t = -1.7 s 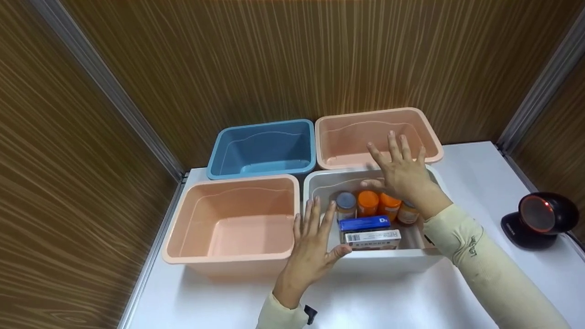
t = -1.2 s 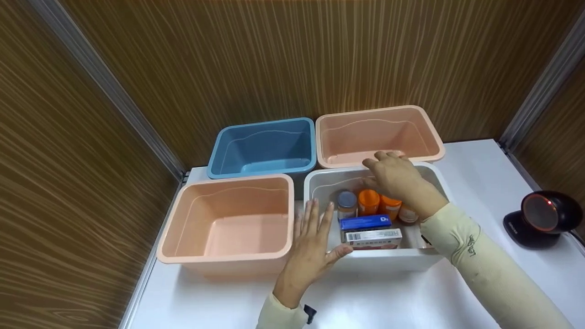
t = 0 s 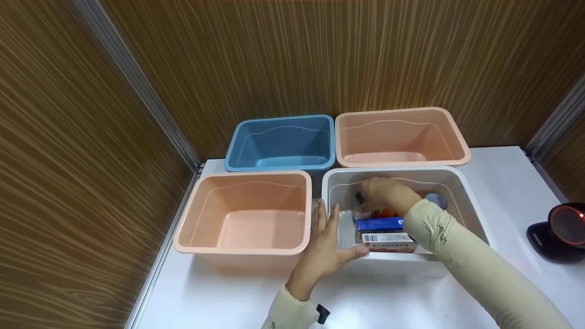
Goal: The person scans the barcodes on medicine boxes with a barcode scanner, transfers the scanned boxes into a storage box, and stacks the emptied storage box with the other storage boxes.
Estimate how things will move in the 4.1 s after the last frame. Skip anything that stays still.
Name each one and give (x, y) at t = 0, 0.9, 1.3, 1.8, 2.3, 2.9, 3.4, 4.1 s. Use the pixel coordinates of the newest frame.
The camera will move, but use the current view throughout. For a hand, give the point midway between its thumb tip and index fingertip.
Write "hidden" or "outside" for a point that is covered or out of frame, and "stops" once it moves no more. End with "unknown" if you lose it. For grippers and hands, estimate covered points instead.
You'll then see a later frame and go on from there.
gray-capped bottle with white and yellow label: (362, 206) (361, 206) (362, 205) (364, 204) (366, 197) (373, 180) (366, 154) (386, 125)
left hand: (356, 222) (353, 223) (353, 218) (353, 212) stops
right hand: (362, 202) (363, 207) (364, 205) (363, 198) (374, 188) (384, 174) (384, 152) (401, 129)

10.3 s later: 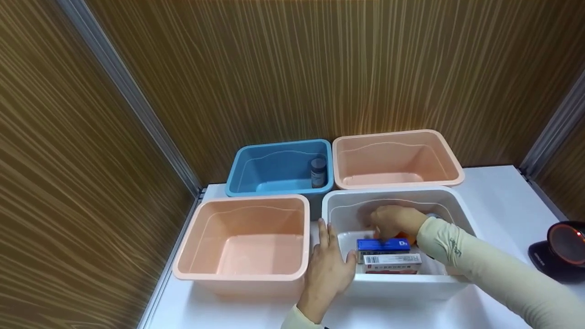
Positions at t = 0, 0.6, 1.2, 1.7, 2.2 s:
orange medicine bottle: (383, 232) (365, 218) (374, 163) (372, 171) (373, 171)
right hand: (382, 234) (368, 211) (383, 149) (378, 154) (376, 153)

